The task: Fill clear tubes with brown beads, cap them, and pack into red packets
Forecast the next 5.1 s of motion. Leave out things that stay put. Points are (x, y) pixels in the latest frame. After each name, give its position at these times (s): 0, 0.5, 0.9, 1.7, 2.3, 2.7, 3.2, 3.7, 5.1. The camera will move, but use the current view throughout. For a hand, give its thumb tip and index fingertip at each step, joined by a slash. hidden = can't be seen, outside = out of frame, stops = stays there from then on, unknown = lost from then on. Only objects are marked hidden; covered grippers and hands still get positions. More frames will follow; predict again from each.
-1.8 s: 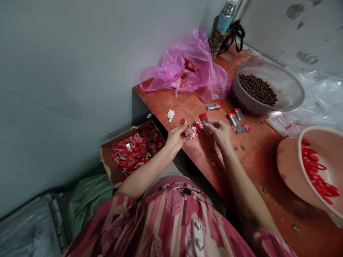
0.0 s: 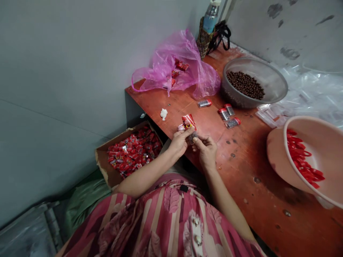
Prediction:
red-capped tube of beads: (192, 134) (191, 133) (171, 132) hidden hidden hidden hidden hidden hidden
red printed packet: (189, 124) (189, 128) (170, 131) hidden hidden hidden hidden hidden hidden
red-capped tube of beads: (205, 104) (205, 104) (205, 104) (205, 104) (205, 104) (203, 100) (190, 132) (196, 134) hidden
red printed packet: hidden hidden hidden (187, 126) (186, 129) (176, 124) (181, 122) (191, 122) hidden
left hand: (194, 127)/(194, 131) (193, 132)/(193, 135) (171, 138)/(176, 138) (187, 128)/(188, 124) (190, 130)/(188, 134) (176, 120)/(175, 124) (181, 118)/(182, 121) (196, 126)/(195, 127) (185, 131)/(184, 123)
right hand: (195, 138)/(198, 138) (194, 141)/(196, 136) (184, 141)/(187, 138) (197, 134)/(197, 132) (197, 109)/(201, 118) (197, 103)/(204, 103) (190, 138)/(194, 137) (194, 139)/(198, 139) (200, 133)/(200, 134)

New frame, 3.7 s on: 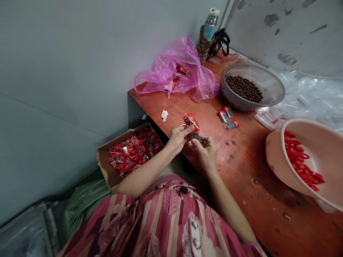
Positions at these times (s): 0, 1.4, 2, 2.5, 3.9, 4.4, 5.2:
red-capped tube of beads: (232, 125) (232, 125) (232, 125) (232, 125) hidden (199, 136) (200, 134)
red printed packet: hidden (188, 127) (190, 126) (190, 126) (186, 125) (193, 125) (197, 123)
left hand: (196, 126)/(195, 128) (185, 132)/(184, 124) (187, 128)/(188, 124) (186, 126)/(189, 123) (185, 121)/(185, 124) (194, 122)/(192, 125) (203, 130)/(201, 131)
right hand: (193, 140)/(198, 139) (199, 134)/(199, 135) (193, 125)/(197, 123) (195, 124)/(196, 122) unknown

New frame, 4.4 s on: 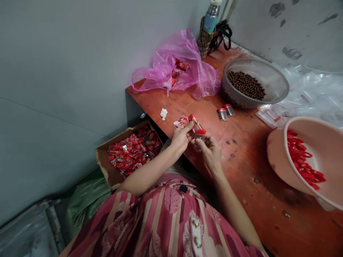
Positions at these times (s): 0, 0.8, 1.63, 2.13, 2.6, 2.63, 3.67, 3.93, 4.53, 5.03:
red-capped tube of beads: (199, 136) (200, 134) (199, 134) (194, 132) (168, 129) (161, 129) hidden hidden hidden hidden
red printed packet: (193, 124) (198, 122) (194, 124) (191, 126) (167, 128) (160, 128) hidden hidden hidden hidden
red-capped tube of beads: (222, 114) (222, 114) (222, 114) (222, 114) (222, 114) (222, 114) (222, 114) (222, 114) (222, 112) (211, 122)
red printed packet: hidden hidden hidden hidden (185, 125) (185, 125) (193, 123) (189, 126) (184, 125) (182, 120)
left hand: (195, 121)/(193, 124) (203, 129)/(201, 130) (200, 130)/(197, 133) (196, 129)/(196, 131) (171, 134)/(175, 134) (164, 134)/(170, 133) (189, 126)/(188, 119) (185, 127)/(185, 130) (181, 126)/(180, 128) (180, 120)/(180, 123)
right hand: (198, 139)/(199, 138) (198, 139)/(198, 140) (197, 138)/(198, 138) (197, 139)/(200, 134) (189, 139)/(193, 135) (191, 138)/(194, 135) (193, 122)/(198, 118) (190, 122)/(195, 117) (218, 114)/(223, 114) (203, 132)/(209, 128)

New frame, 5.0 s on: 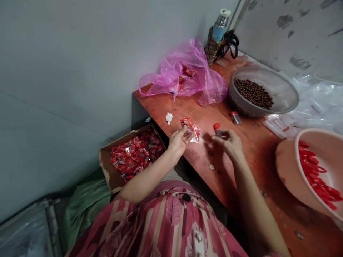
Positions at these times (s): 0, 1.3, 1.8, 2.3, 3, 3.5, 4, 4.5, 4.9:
red-capped tube of beads: (218, 131) (205, 142) (203, 142) (196, 139) hidden hidden hidden hidden hidden
red printed packet: (188, 126) (200, 128) (197, 129) (193, 132) hidden hidden hidden hidden hidden
red-capped tube of beads: (236, 118) (236, 118) (236, 118) (236, 118) (236, 118) (236, 118) (236, 118) (218, 131) (202, 144)
red printed packet: hidden hidden hidden hidden (193, 134) (196, 132) (198, 140) (188, 130) (196, 129)
left hand: (186, 126)/(186, 129) (206, 133)/(205, 136) (204, 134)/(201, 138) (199, 137)/(198, 141) (187, 143)/(185, 135) (195, 137)/(198, 133) (201, 141)/(197, 145) (189, 129)/(188, 132) (197, 128)/(195, 131)
right hand: (208, 139)/(215, 136) (201, 145)/(207, 145) (200, 147)/(205, 144) (197, 149)/(199, 140) (205, 143)/(205, 142) (203, 137)/(205, 133) (211, 127)/(210, 126) unknown

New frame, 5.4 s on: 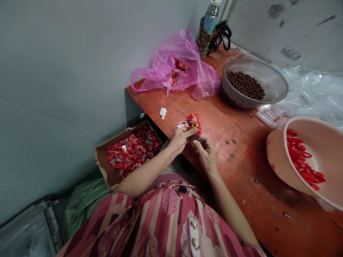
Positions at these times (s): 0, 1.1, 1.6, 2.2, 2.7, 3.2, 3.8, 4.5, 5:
red-capped tube of beads: (196, 135) (174, 132) hidden hidden hidden hidden hidden hidden hidden
red printed packet: (193, 124) (174, 130) hidden hidden hidden hidden hidden hidden hidden
small stack of red packets: (182, 126) (182, 126) (183, 125) (183, 124) (178, 84) (185, 75) (183, 78) stops
left hand: (199, 129)/(197, 131) (177, 138)/(178, 140) (149, 146)/(149, 146) (183, 123)/(181, 112) (177, 88)/(177, 89) (187, 80)/(182, 76) (199, 123)/(204, 116) (200, 150)/(204, 135) (199, 155)/(205, 141)
right hand: (195, 141)/(195, 139) (177, 139)/(182, 138) (189, 122)/(193, 122) (188, 124)/(190, 126) (197, 117)/(198, 114) (200, 129)/(200, 127) (254, 170)/(250, 167) (237, 198)/(246, 185) (233, 203)/(241, 187)

